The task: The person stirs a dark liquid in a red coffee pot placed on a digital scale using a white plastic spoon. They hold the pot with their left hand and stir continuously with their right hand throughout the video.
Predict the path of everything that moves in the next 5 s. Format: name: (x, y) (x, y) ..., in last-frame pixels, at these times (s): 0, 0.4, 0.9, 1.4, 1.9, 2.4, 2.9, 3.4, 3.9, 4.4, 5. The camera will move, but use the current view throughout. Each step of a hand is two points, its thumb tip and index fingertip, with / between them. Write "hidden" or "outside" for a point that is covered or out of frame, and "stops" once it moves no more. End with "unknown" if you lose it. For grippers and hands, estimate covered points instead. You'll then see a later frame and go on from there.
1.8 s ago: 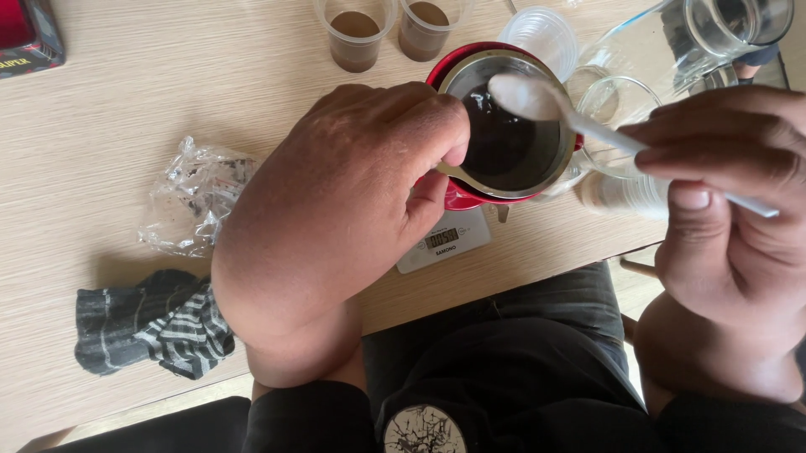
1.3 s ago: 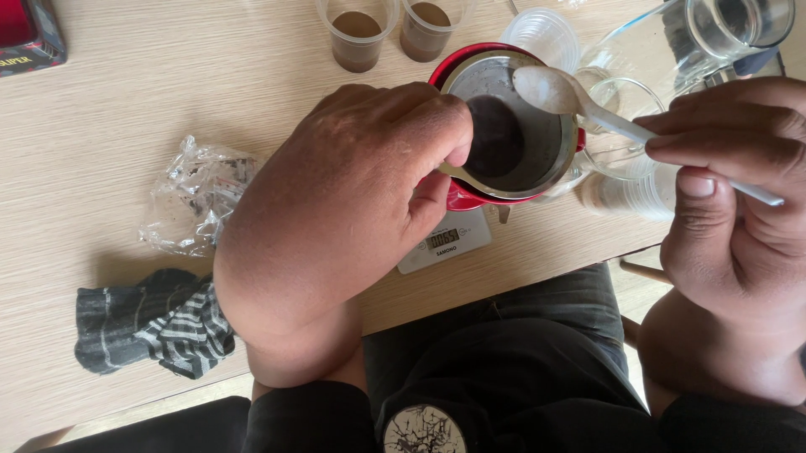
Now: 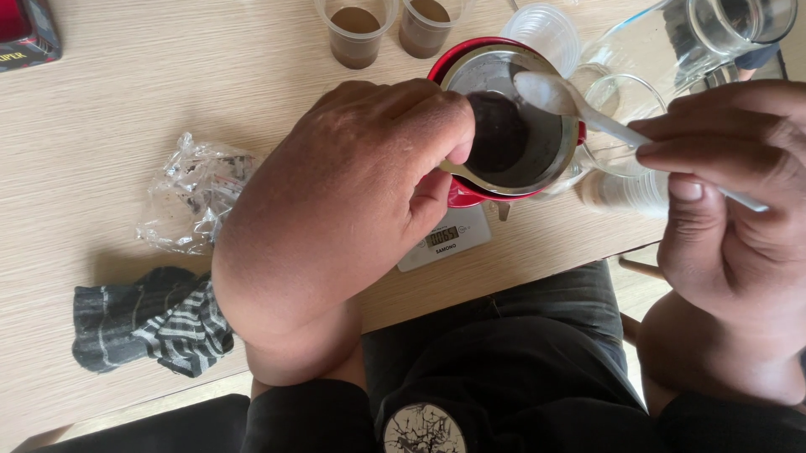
white plastic spoon: (615, 128) (589, 148) (615, 122) (559, 179) (567, 177) (595, 141) (572, 191) (568, 158) (567, 161) (576, 186) (568, 154)
right hand: (685, 161)/(638, 153) (660, 170)/(617, 159) (680, 155)/(638, 148) (620, 202)/(583, 195) (641, 197)/(598, 191) (651, 166)/(618, 154) (638, 216)/(592, 210) (615, 180)/(585, 184) (609, 184)/(589, 181) (645, 204)/(601, 204) (611, 176)/(584, 172)

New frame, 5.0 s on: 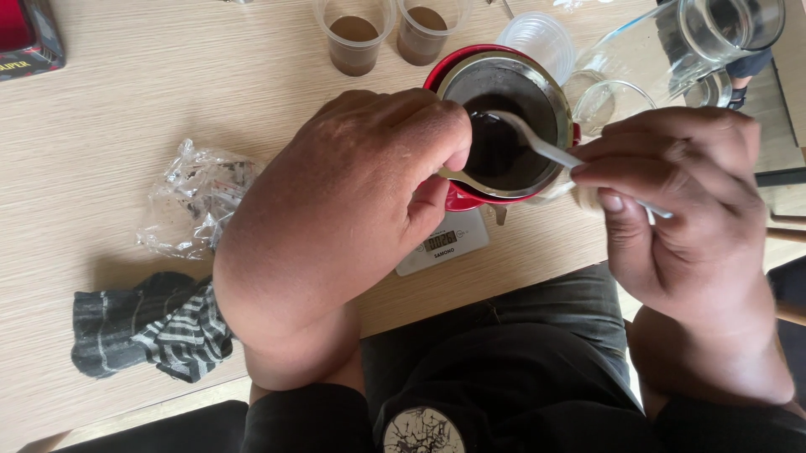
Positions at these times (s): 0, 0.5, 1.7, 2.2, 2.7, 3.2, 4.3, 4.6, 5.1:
white plastic spoon: (562, 157) (550, 175) (577, 154) (559, 196) (586, 152) (555, 180) (622, 146) (571, 166) (581, 149)
right hand: (604, 178)/(578, 175) (588, 193)/(568, 192) (622, 186)/(602, 175) (618, 218)/(581, 214) (634, 179)/(603, 179) (596, 201)/(573, 198) (699, 160)/(651, 167) (640, 170)/(606, 173) (632, 155)/(599, 162)

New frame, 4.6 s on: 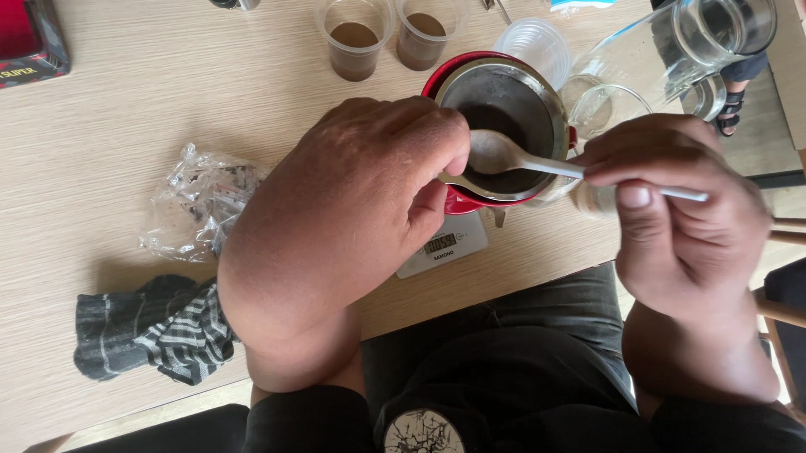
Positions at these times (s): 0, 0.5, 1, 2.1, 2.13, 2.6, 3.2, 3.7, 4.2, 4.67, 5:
white plastic spoon: (567, 169) (577, 152) (558, 153) (564, 148) (567, 147) (552, 156) (561, 161) (589, 142) (572, 146) (578, 163) (567, 148)
left hand: (423, 185)/(430, 184) (425, 184)/(425, 185) (424, 188)/(424, 185) (424, 183)/(427, 186) (424, 183)/(427, 187) (417, 184)/(424, 186) (409, 182)/(425, 183) (409, 181)/(423, 183) (418, 178)/(429, 184) (386, 147)/(387, 146) (362, 157)/(360, 157)
right hand: (635, 172)/(601, 175) (627, 157)/(594, 164) (609, 146)/(580, 157) (615, 145)/(584, 155) (618, 147)/(587, 155) (606, 153)/(576, 162) (627, 163)/(591, 166) (644, 147)/(609, 152) (636, 150)/(597, 150) (662, 158)/(618, 162) (625, 145)/(589, 148)

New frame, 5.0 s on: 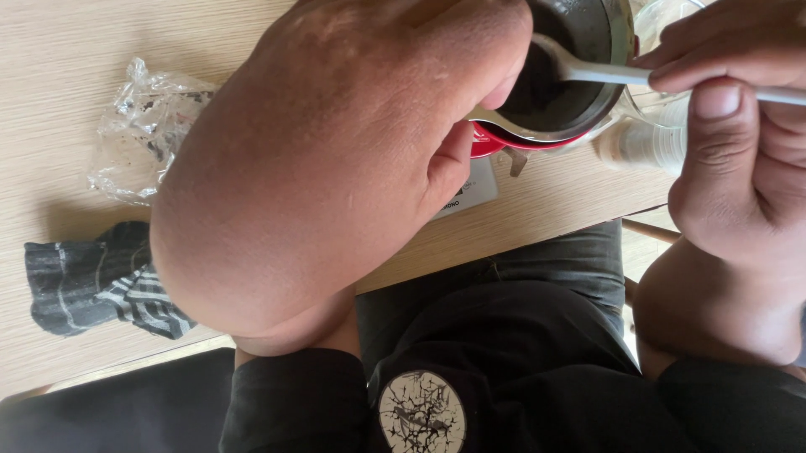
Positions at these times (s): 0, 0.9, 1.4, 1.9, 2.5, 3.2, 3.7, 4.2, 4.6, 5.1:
white plastic spoon: (632, 77) (650, 89) (678, 72) (685, 76) (646, 67) (635, 104) (657, 59) (621, 103) (677, 83) (599, 76)
left hand: (356, 88)/(353, 87) (352, 103)/(343, 102) (354, 100)/(341, 98) (475, 90)/(450, 83) (507, 86)/(475, 69) (482, 134)/(484, 43) (439, 106)/(474, 61) (436, 109)/(472, 62) (536, 151)/outside (570, 180)/outside
right hand: (725, 73)/(660, 78) (773, 101)/(683, 104) outside/(716, 85) outside/(727, 88) (731, 65)/(671, 71) (719, 130)/(662, 127) (733, 84)/(677, 82) (695, 116)/(639, 122) outside/(713, 77) (666, 87)/(620, 88)

